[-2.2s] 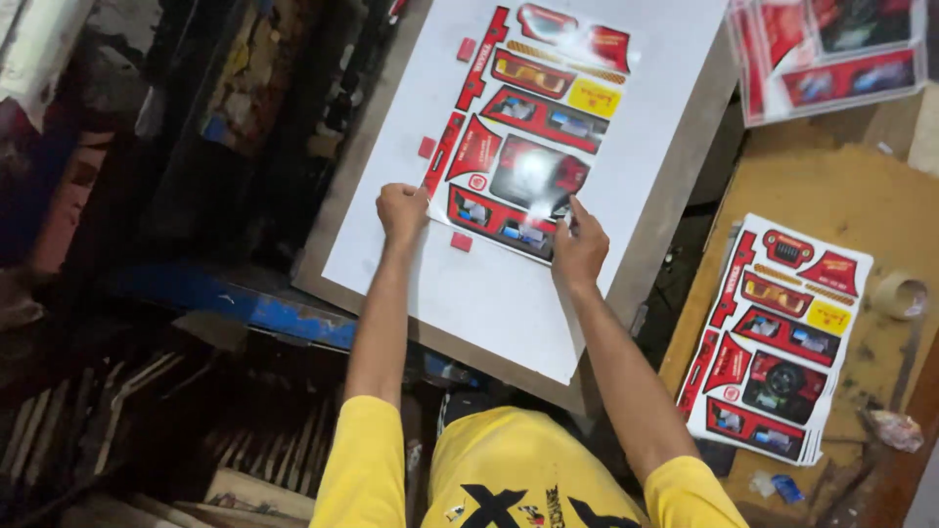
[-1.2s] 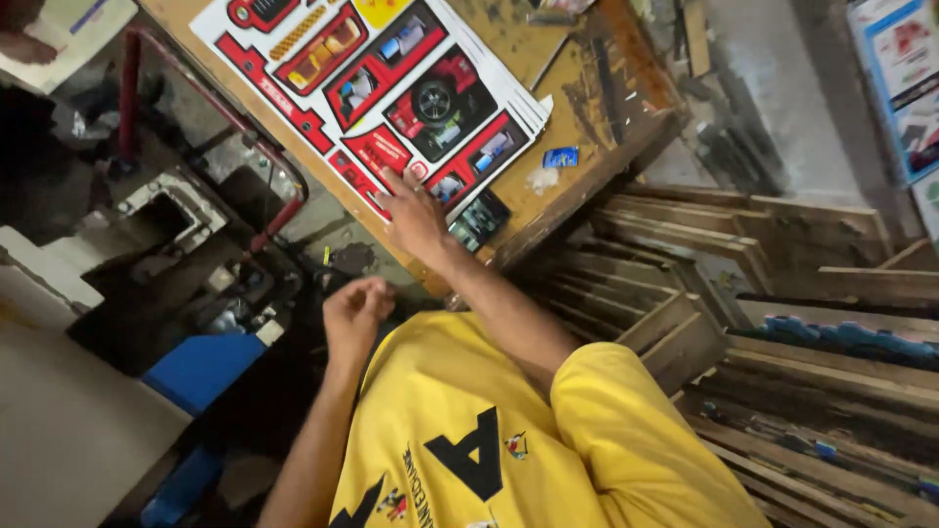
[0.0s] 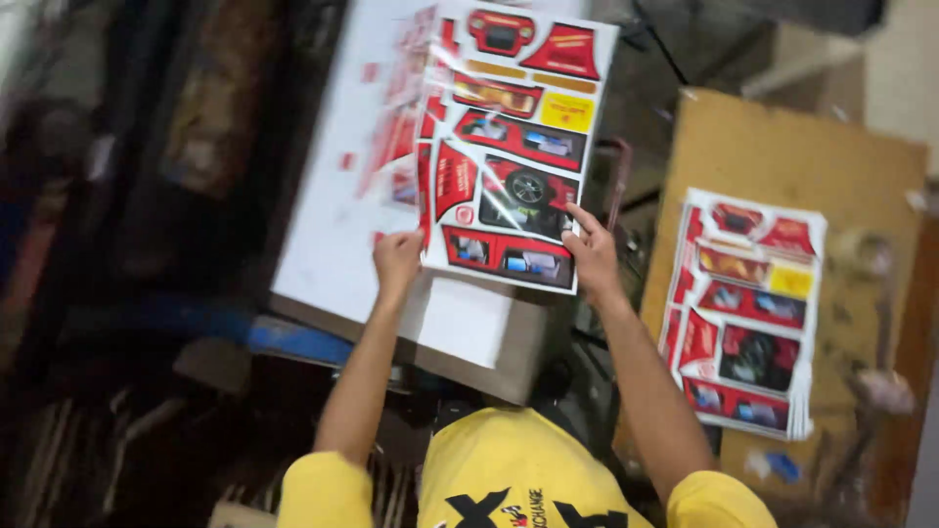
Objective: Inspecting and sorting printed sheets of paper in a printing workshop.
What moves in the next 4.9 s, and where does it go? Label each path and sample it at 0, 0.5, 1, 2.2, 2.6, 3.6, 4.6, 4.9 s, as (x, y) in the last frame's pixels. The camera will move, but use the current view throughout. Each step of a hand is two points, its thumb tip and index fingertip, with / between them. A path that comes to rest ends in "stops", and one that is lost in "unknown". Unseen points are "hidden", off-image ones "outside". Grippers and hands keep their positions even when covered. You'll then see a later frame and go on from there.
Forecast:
red car sticker sheet: (514, 147) (420, 124) (420, 124) (420, 124) (420, 124) hidden hidden hidden
red car sticker sheet: (745, 312) (745, 312) (745, 312) (692, 223) (483, 120) hidden hidden (415, 84)
red car sticker sheet: hidden hidden hidden (736, 283) (736, 283) (677, 251) (653, 265) (524, 138)
left hand: (418, 234)/(421, 250) (345, 197)/(342, 203) (469, 295)/(475, 287) (589, 300)/(594, 304) (399, 192)/(399, 198) (520, 333)/(524, 326) (599, 321)/(605, 310) (432, 240)/(443, 249)
right hand: (567, 238)/(571, 207) (509, 225)/(501, 199) (613, 327)/(647, 306) (661, 314)/(646, 299) (521, 203)/(534, 172) (581, 316)/(609, 293) (651, 333)/(634, 317) (583, 245)/(579, 230)

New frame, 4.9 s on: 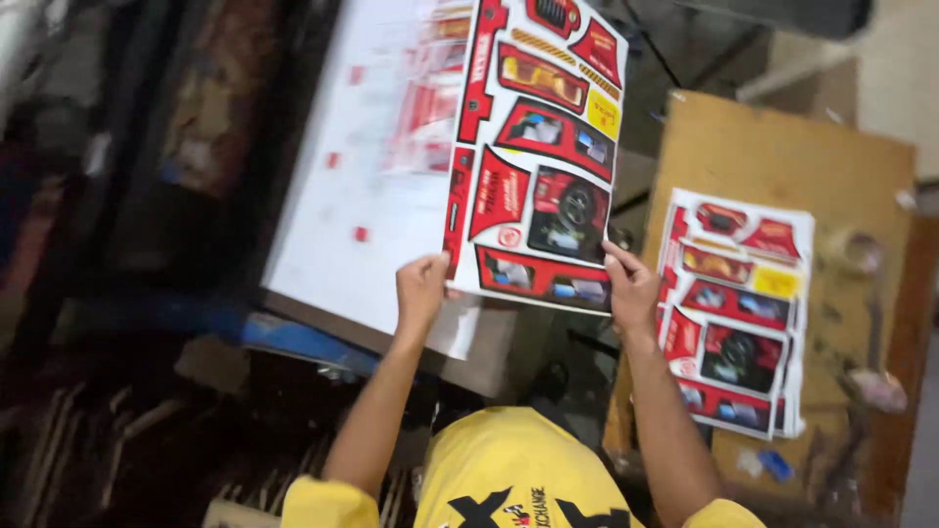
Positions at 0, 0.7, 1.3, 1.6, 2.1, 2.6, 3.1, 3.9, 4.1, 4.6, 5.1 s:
red car sticker sheet: (543, 147) (387, 134) (387, 134) (387, 134) (387, 134) (387, 134) hidden hidden hidden hidden hidden
red car sticker sheet: (729, 311) (729, 311) (699, 283) (721, 287) (726, 296) (494, 146) (390, 133) stops
red car sticker sheet: hidden hidden hidden hidden hidden (696, 308) (696, 308) (714, 280) (735, 283) (747, 285) (475, 148)
left hand: (446, 254)/(457, 264) (313, 236)/(308, 230) (543, 382)/(544, 377) (607, 369)/(609, 353) (668, 356)/(676, 317) (412, 227)/(414, 239) (310, 231)/(308, 240) (575, 366)/(576, 352) (644, 338)/(646, 319) (652, 353)/(669, 321) (394, 213)/(394, 224)
right hand: (605, 258)/(601, 242) (528, 249)/(524, 227) (584, 344)/(614, 320) (614, 342)/(644, 318) (698, 369)/(702, 351) (550, 228)/(556, 205) (483, 241)/(482, 213) (591, 331)/(614, 305) (661, 332)/(687, 318) (696, 363)/(700, 341) (523, 219)/(541, 191)

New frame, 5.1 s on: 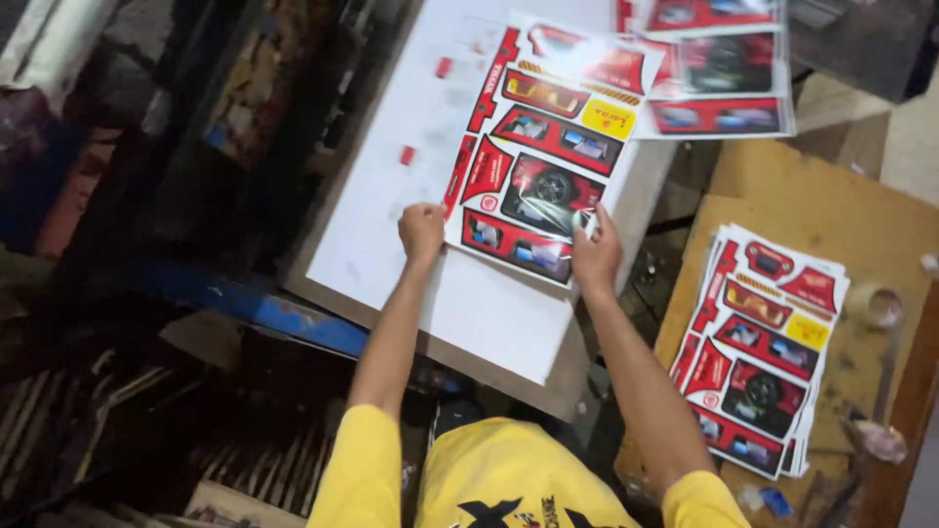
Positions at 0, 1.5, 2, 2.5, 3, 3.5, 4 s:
red car sticker sheet: (546, 151) hidden hidden (442, 90) (518, 79) outside outside
red car sticker sheet: (756, 349) (697, 289) (653, 261) (520, 137) (675, 107) (748, 301) (695, 333)
left hand: (444, 206)/(440, 218) (635, 363)/(631, 364) (632, 333)/(633, 332) (408, 189)/(412, 198) (529, 217)/(471, 160) outside (595, 334)/(580, 334)
right hand: (580, 230)/(602, 205) (675, 379)/(698, 362) (681, 361)/(681, 334) (536, 223)/(547, 195) (695, 208)/(721, 187) (783, 399)/(811, 389) (692, 433)/(714, 419)

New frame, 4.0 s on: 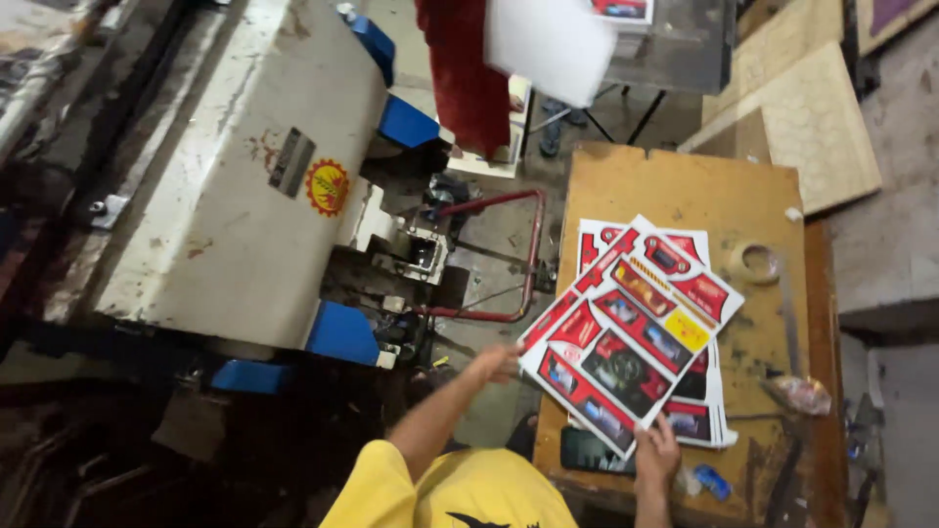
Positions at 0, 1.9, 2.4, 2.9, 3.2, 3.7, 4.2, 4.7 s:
red car sticker sheet: (631, 334) (640, 250) (636, 257) (581, 278) (411, 170) (366, 187) hidden hidden
red car sticker sheet: (687, 389) (687, 389) (687, 389) (687, 389) (687, 389) (687, 389) (687, 389) (578, 282)
left hand: (522, 345)/(513, 350) outside (598, 15)/(579, 30) (506, 328)/(505, 328) (354, 263)/(356, 273) (295, 260)/(283, 272) (340, 286)/(349, 283) (499, 357)/(507, 374)

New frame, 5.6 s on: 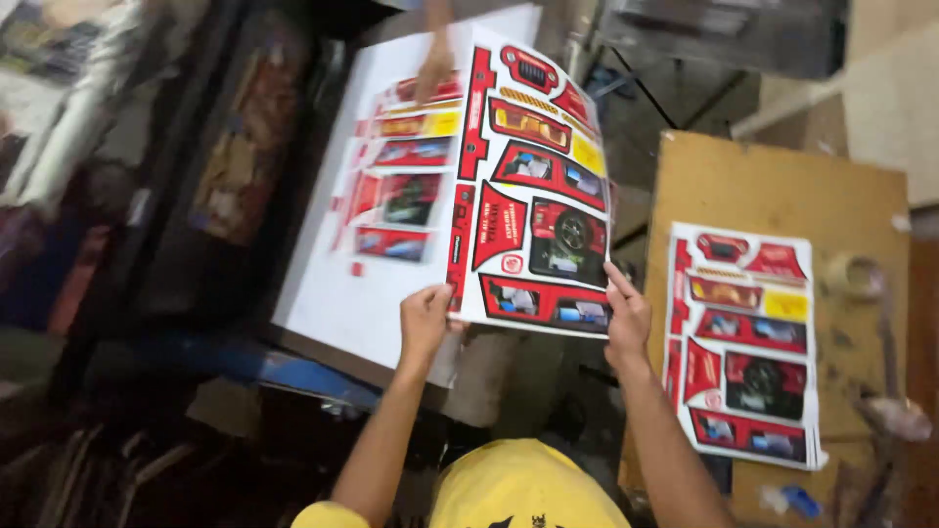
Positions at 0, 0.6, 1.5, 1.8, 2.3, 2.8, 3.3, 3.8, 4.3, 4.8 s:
red car sticker sheet: (536, 183) (420, 169) (420, 169) (420, 169) (420, 169) (420, 169) hidden hidden hidden hidden
red car sticker sheet: (744, 340) (744, 340) (666, 277) (677, 279) (572, 239) (439, 154) outside stops
red car sticker sheet: hidden hidden hidden hidden (706, 310) (706, 310) (706, 310) (689, 320) (694, 260) (603, 221)
left hand: (448, 286)/(457, 291) (345, 255)/(346, 260) (600, 384)/(599, 372) (610, 365)/(610, 363) (521, 298)/(524, 300) (355, 212)/(357, 222) (305, 269)/(316, 268) (592, 404)/(588, 400) (672, 340)/(660, 336) (517, 307)/(520, 298)
right hand: (608, 285)/(604, 264) (481, 270)/(481, 247) (634, 344)/(664, 327) (709, 380)/(766, 378) (632, 318)/(620, 296) (466, 213)/(475, 193) (567, 310)/(577, 286) (614, 380)/(636, 345) unknown

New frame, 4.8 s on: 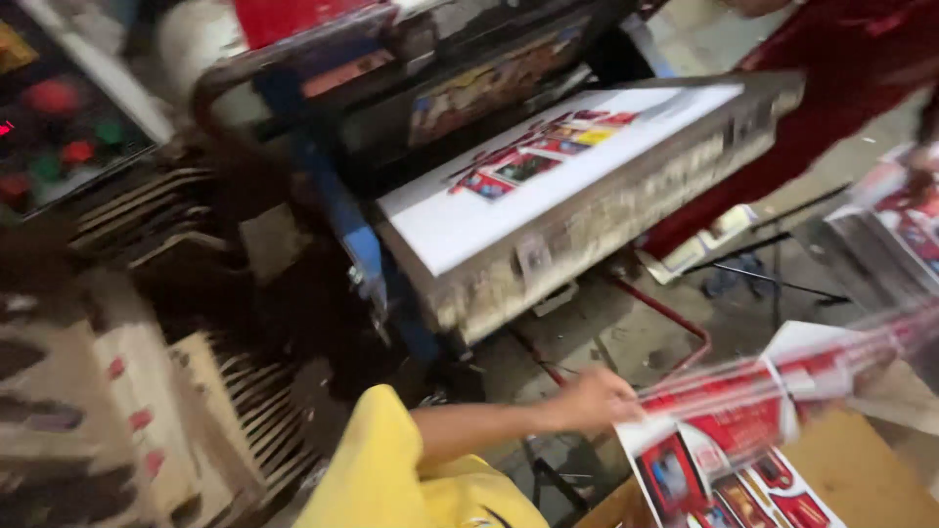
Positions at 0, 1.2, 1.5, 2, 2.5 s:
red car sticker sheet: (748, 411) hidden hidden hidden (582, 175)
red car sticker sheet: hidden outside outside outside (694, 430)
left hand: (631, 411)/(631, 406) (568, 404)/(571, 410) outside outside (644, 437)/(633, 433)
right hand: (652, 491)/(662, 467) outside outside outside (691, 522)/(705, 498)

